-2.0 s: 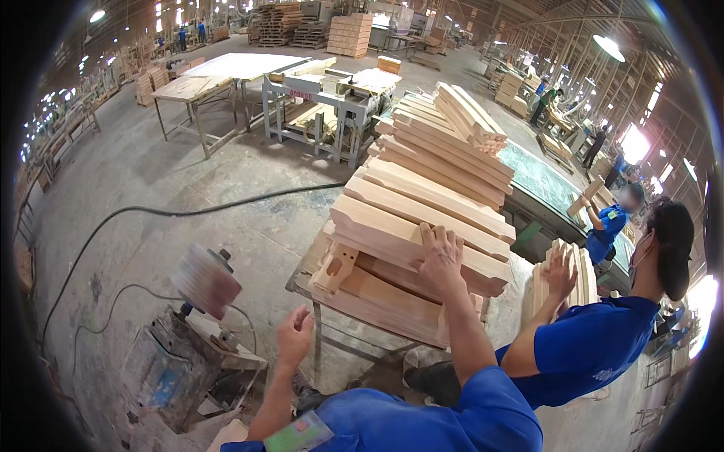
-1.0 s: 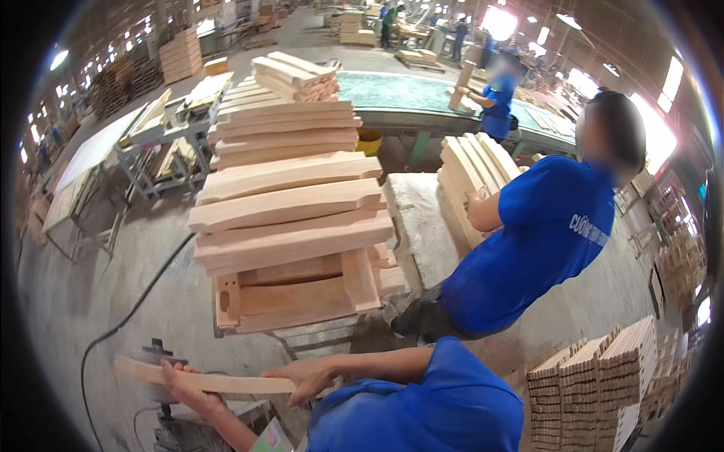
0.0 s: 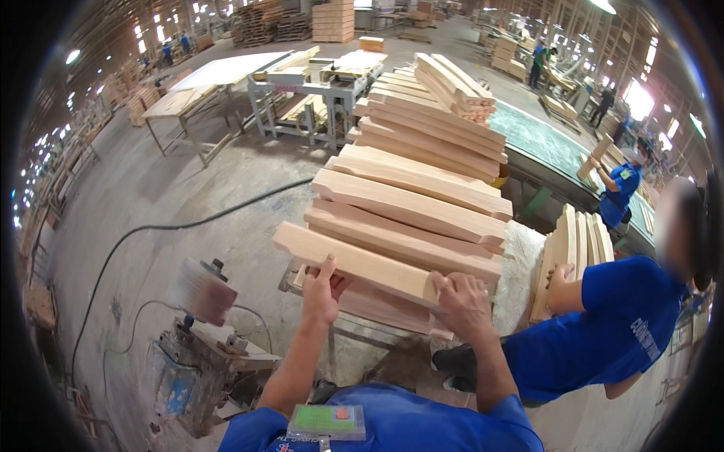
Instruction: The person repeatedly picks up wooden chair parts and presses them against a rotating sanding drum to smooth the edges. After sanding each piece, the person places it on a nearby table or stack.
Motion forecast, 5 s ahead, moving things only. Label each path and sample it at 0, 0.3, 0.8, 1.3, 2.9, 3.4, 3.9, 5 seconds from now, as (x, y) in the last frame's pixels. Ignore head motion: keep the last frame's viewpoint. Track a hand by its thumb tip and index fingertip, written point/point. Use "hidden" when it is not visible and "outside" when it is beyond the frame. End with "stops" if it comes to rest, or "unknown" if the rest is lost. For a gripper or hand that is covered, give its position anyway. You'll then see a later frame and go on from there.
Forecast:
curved wooden chair rail: (369, 268) (375, 230) (381, 225) hidden hidden hidden hidden hidden
left hand: (330, 255)/(331, 253) (348, 226)/(350, 245) (298, 370)/(297, 368) outside outside outside outside unknown
right hand: (436, 306)/(436, 275) (445, 273)/(450, 243) (443, 248)/(447, 225) (303, 354)/(280, 338) outside outside outside unknown

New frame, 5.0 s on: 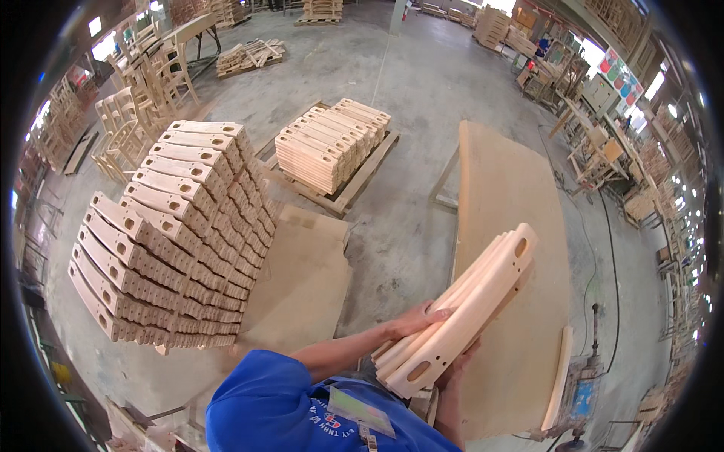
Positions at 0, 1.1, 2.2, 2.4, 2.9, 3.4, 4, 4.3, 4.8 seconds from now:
bundle of slotted wooden chair rails: (460, 311) (418, 111) (377, 73) (370, 83) (357, 106) (348, 121) (344, 127) (344, 122) (347, 116)
left hand: (451, 312)/(438, 307) (409, 101)/(410, 113) (371, 69)/(368, 80) (365, 80)/(361, 92) (355, 104)/(351, 117) (346, 122)/(343, 134) (374, 118)/(366, 122) (364, 120)/(356, 120) (355, 122)/(345, 121)
right hand: (445, 337)/(475, 332) (422, 123)/(436, 115) (388, 75)/(383, 71) (381, 85)/(377, 83) (368, 110)/(364, 106) (359, 122)/(354, 118) (357, 130)/(352, 121) (357, 129)/(351, 121) (357, 118)/(354, 118)

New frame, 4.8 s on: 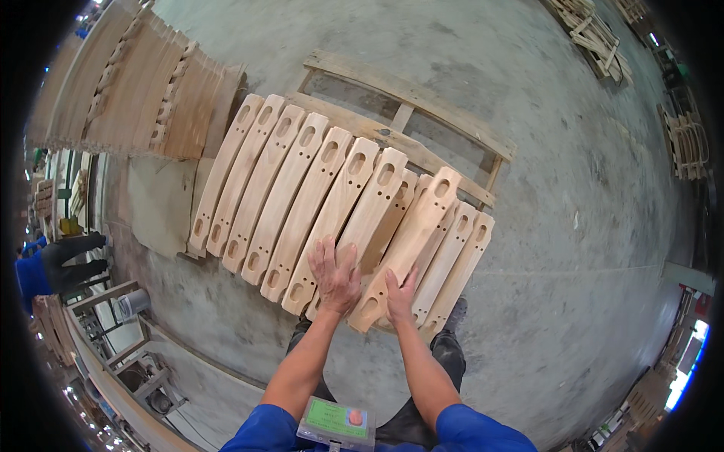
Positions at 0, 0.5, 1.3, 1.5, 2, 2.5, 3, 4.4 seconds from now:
left hand: (356, 269)/(352, 244) (344, 298)/(332, 275) (175, 431)/(167, 435) (172, 434)/(165, 438) (175, 430)/(171, 437) (123, 387)/(128, 392) (84, 345)/(87, 349) (82, 343)/(86, 354)
right hand: (386, 270)/(410, 254) (373, 270)/(387, 255) (223, 345)/(226, 333) (169, 339)/(173, 328) (196, 320)/(199, 319) (110, 285)/(115, 278) (84, 283)/(90, 277) (61, 305)/(64, 308)

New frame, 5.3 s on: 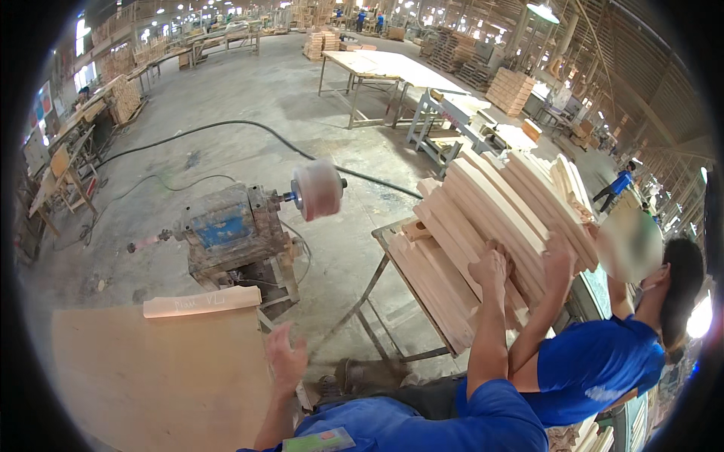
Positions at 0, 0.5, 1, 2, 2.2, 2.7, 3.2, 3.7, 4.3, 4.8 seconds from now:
slotted wooden chair rail: (469, 258) (354, 235) (326, 184) (317, 196) (334, 237) (332, 226) (337, 224) (332, 232) (321, 220) (319, 180)
left hand: (302, 338)/(290, 324) (364, 220)/(329, 208) (342, 191)/(329, 173) (337, 200)/(330, 182) (353, 243)/(347, 219) (346, 244)/(333, 230) (346, 216)/(338, 201) (334, 213)/(328, 192) (332, 226)/(345, 208) (339, 206)/(331, 188)
right hand: (475, 266)/(490, 244) (368, 289)/(361, 279) (343, 217)/(325, 217) (337, 241)/(324, 237) (360, 281)/(344, 275) (352, 285)/(357, 254) (355, 281)/(355, 258) (340, 280)/(345, 258) (383, 220)/(354, 236) (324, 230)/(342, 209)

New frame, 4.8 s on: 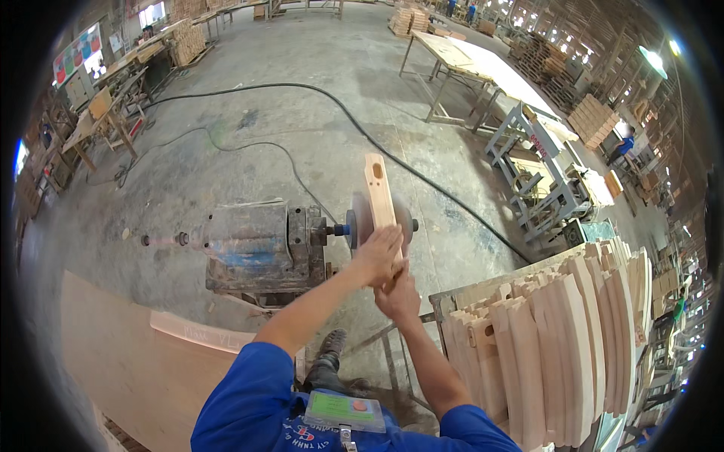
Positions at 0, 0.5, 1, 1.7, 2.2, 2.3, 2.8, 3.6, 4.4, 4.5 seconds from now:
slotted wooden chair rail: (386, 224) (386, 256) (377, 234) (401, 296) (389, 294) (380, 294) (248, 412) (191, 419) (190, 431) (190, 431)
slotted wooden chair rail: hidden hidden hidden hidden hidden hidden hidden (535, 395) (397, 325) (394, 324)
left hand: (403, 268)/(398, 238) (417, 271)/(416, 253) (394, 268)/(391, 244) (404, 284)/(402, 263) (403, 277)/(409, 260) (399, 271)/(395, 248) (269, 395)/(279, 371) (195, 390)/(174, 380) (416, 298)/(396, 276) (412, 292)/(388, 270)
right hand: (376, 292)/(404, 268) (416, 293)/(384, 296) (386, 304)/(408, 271) (398, 356)/(407, 323) (391, 352)/(394, 326) (394, 350)/(387, 332) (339, 379)/(316, 370) (532, 381)/(560, 362) (401, 412)/(425, 374) (397, 412)/(412, 376)

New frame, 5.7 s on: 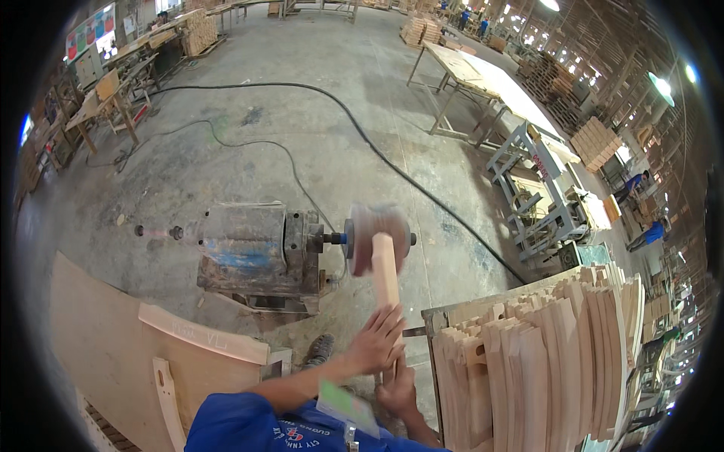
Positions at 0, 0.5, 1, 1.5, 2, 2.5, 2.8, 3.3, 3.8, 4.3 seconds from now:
slotted wooden chair rail: (388, 314) (387, 316) (397, 292) (392, 306) (373, 313) (392, 248) (382, 241) (391, 256) (385, 230) (392, 312)
left hand: (405, 333)/(405, 306) (400, 324)/(388, 296) (409, 287)/(402, 266) (403, 289)/(402, 266) (370, 331)/(386, 306) (397, 290)/(415, 263) (403, 278)/(401, 249) (420, 276)/(419, 257) (395, 267)/(388, 241) (392, 297)/(385, 280)
right hand: (385, 373)/(390, 338) (388, 386)/(380, 363) (387, 369)/(397, 338) (382, 375)/(392, 343) (469, 319)/(424, 311) (395, 329)/(420, 288) (376, 312)/(406, 281) (418, 300)/(384, 301) (377, 300)/(407, 269) (381, 378)/(385, 355)

